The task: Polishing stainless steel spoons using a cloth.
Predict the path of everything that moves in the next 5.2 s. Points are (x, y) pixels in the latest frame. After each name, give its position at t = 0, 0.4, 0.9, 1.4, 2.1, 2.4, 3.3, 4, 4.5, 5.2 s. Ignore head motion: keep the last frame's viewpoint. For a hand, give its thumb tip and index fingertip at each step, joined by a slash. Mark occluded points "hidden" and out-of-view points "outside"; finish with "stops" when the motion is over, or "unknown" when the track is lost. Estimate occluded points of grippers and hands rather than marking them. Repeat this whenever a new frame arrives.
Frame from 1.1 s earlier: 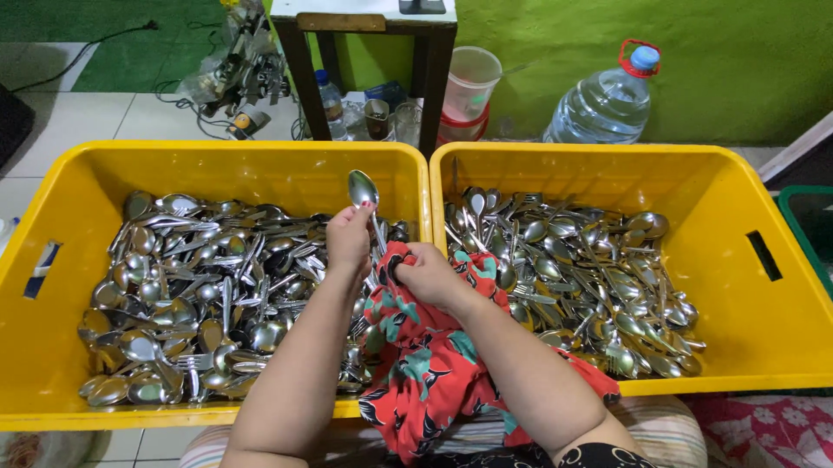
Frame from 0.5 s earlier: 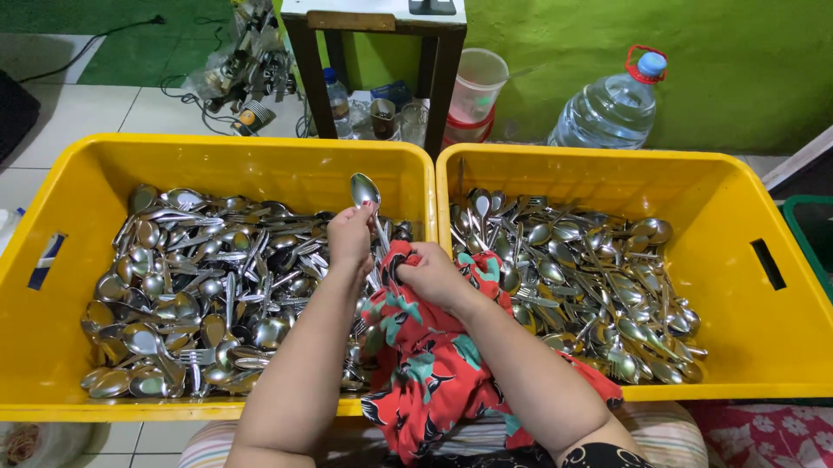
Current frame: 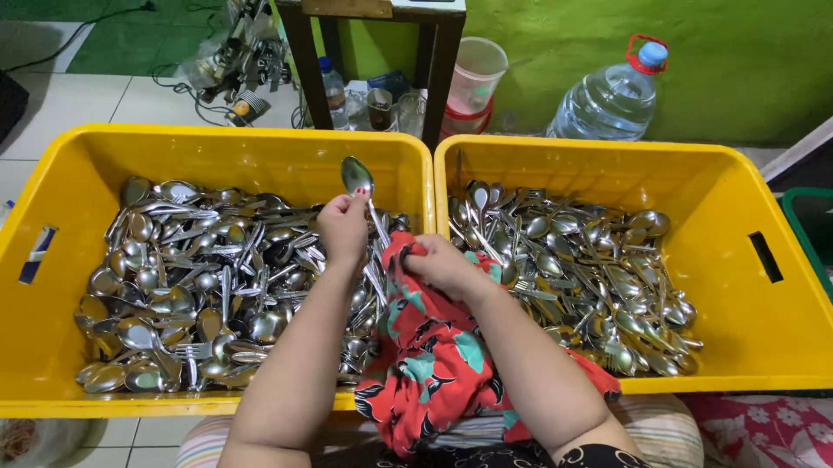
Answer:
red floral cloth: (436, 351) (422, 337) (428, 336) (427, 339) (428, 338) (426, 333) (440, 326) (443, 333) (454, 340) (443, 333)
stainless steel spoon: hidden hidden hidden hidden hidden (369, 221) (458, 228) (455, 229) (462, 244) (458, 234)
left hand: (360, 192)/(365, 205) (373, 234)/(355, 226) (371, 311)/(360, 302) (369, 273)/(359, 268) (397, 251)/(393, 256) (371, 221)/(367, 228) (434, 234)/(444, 229) (446, 248)/(449, 262) (462, 258)/(460, 276) (452, 254)/(449, 273)
right hand: (403, 263)/(400, 260) (450, 212)/(443, 212) (435, 219)/(431, 219) (429, 222)/(428, 221) (426, 219)/(426, 218) (439, 213)/(442, 198) (502, 193)/(493, 195) (464, 206)/(469, 187) (466, 205)/(467, 211) (483, 197)/(477, 195)

